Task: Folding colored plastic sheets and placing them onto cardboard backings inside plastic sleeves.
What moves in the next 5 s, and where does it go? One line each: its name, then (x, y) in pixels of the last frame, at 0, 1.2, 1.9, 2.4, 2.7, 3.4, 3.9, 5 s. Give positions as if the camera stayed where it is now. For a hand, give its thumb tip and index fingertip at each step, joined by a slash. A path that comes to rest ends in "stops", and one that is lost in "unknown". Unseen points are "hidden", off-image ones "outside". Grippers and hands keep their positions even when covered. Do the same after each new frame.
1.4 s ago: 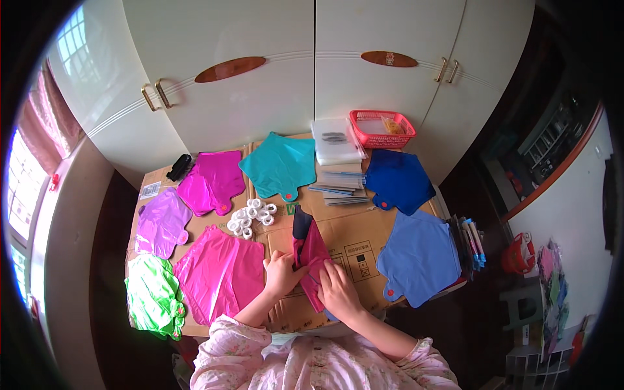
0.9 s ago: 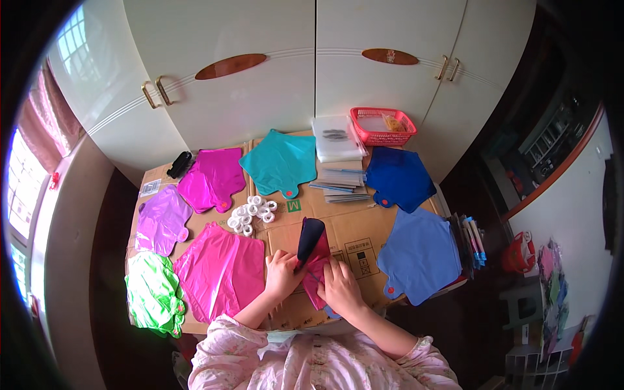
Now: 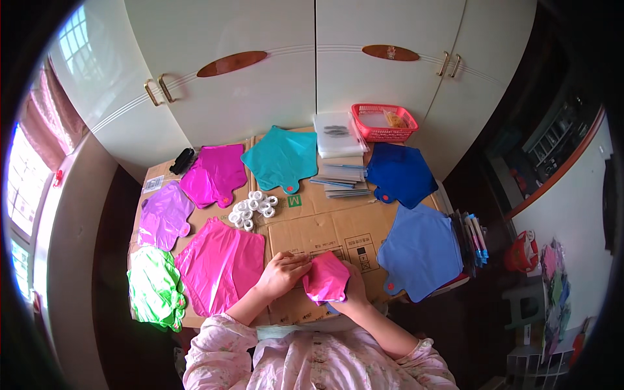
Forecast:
folded pink and blue foil balloons: (327, 277) (330, 282) (331, 282) (331, 283) (332, 283) (333, 287) (332, 288) (330, 308)
left hand: (300, 274)/(310, 264) (297, 288)/(311, 267) (308, 303)/(310, 268) (308, 307)/(311, 269) unknown
right hand: (320, 289)/(326, 269) (321, 295)/(330, 269) (322, 294)/(328, 269) (338, 299)/(333, 272) (338, 256)/(328, 246) (334, 270)/(320, 265) (335, 270)/(320, 267) (345, 308)/(329, 298)

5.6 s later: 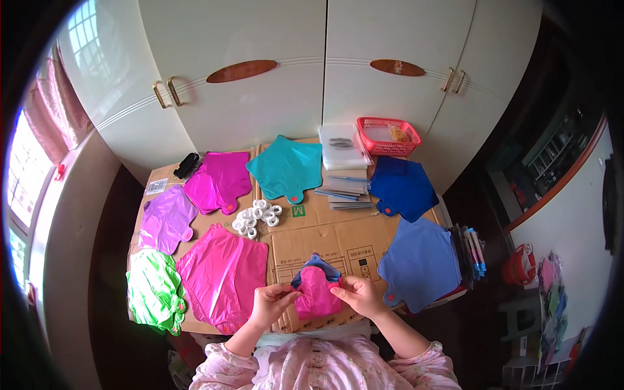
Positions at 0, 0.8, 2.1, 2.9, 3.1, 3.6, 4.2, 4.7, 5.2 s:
left hand: (297, 293)/(296, 290) (296, 291)/(296, 288) (302, 279)/(300, 277) (302, 292)/(305, 283) (302, 294)/(303, 288) (302, 298)/(305, 292) (302, 300)/(303, 294) (297, 302)/(303, 288) (330, 203)/(330, 202)
right hand: (332, 286)/(330, 289) (338, 281)/(332, 279) (334, 267)/(333, 262) (334, 264)/(330, 260) (333, 263)/(328, 258) (327, 272)/(324, 267) (330, 286)/(325, 272) (327, 296)/(324, 275) (316, 314)/(317, 284)

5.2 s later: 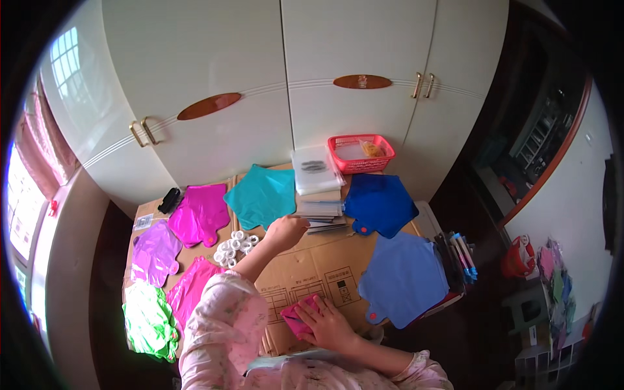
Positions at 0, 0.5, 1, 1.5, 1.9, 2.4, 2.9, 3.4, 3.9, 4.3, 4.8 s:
folded pink and blue foil balloons: (301, 315) (306, 321) (316, 336) (296, 296) (296, 303) (293, 300) (295, 302) stops
cardboard backing with blue flap: hidden hidden (317, 250) (297, 293) stops
small white ribbon roll: hidden hidden hidden hidden hidden hidden hidden hidden (242, 239) (294, 288) (295, 289)
left hand: (305, 228)/(306, 227) (310, 224)/(308, 225) (285, 271)/(287, 268) (267, 329)/(264, 319) (292, 341)/(281, 315) (296, 342)/(293, 316) (296, 345)/(299, 317) (317, 354)/(310, 319) stops
right hand: (301, 336)/(299, 307) (303, 350)/(300, 315) (325, 346)/(315, 330) (292, 290)/(291, 283) (289, 298)/(290, 288) (288, 296)/(286, 273) (316, 310)/(285, 283) (255, 250)/(256, 247) (242, 246)/(246, 244) (300, 294)/(298, 289) (297, 295)/(284, 273)

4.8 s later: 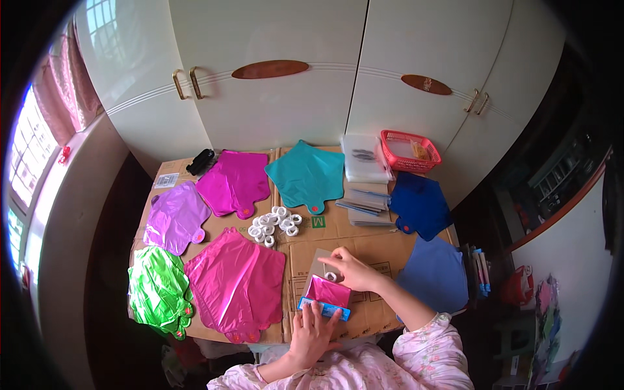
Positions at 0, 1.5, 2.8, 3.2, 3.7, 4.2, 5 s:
folded pink and blue foil balloons: (328, 293) (325, 294) (328, 291) (329, 291) (329, 290) (319, 279) (322, 290)
cardboard backing with blue flap: (329, 286) (330, 284) (329, 284) (331, 283) (330, 282) (324, 270) (326, 281)
clear plastic sleeve: hidden hidden hidden (363, 160) (366, 183) (369, 256) (377, 253)
left hand: (337, 345)/(341, 309) (336, 344)/(339, 309) (324, 317)/(337, 306) (327, 319)/(338, 306) (328, 316)/(333, 305) (318, 308)/(323, 294) (317, 321)/(326, 307)
right hand: (330, 284)/(322, 258) (329, 300)/(324, 297) (312, 266)/(305, 255) (378, 183)/(371, 174) (366, 211)/(368, 211) (365, 264)/(368, 257) (365, 263)/(364, 260)

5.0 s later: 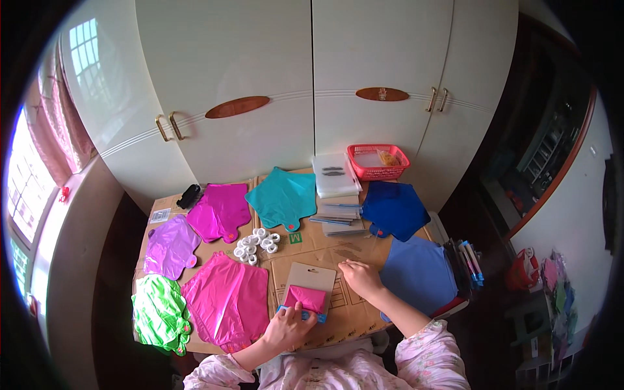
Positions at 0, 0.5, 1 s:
clear plastic sleeve: (355, 259) (339, 259) (330, 258)
left hand: (306, 329)/(311, 314) (313, 328)/(322, 320) (312, 324)/(324, 310)
right hand: (345, 271)/(343, 268) (327, 273)/(325, 272) (322, 285)/(316, 281)

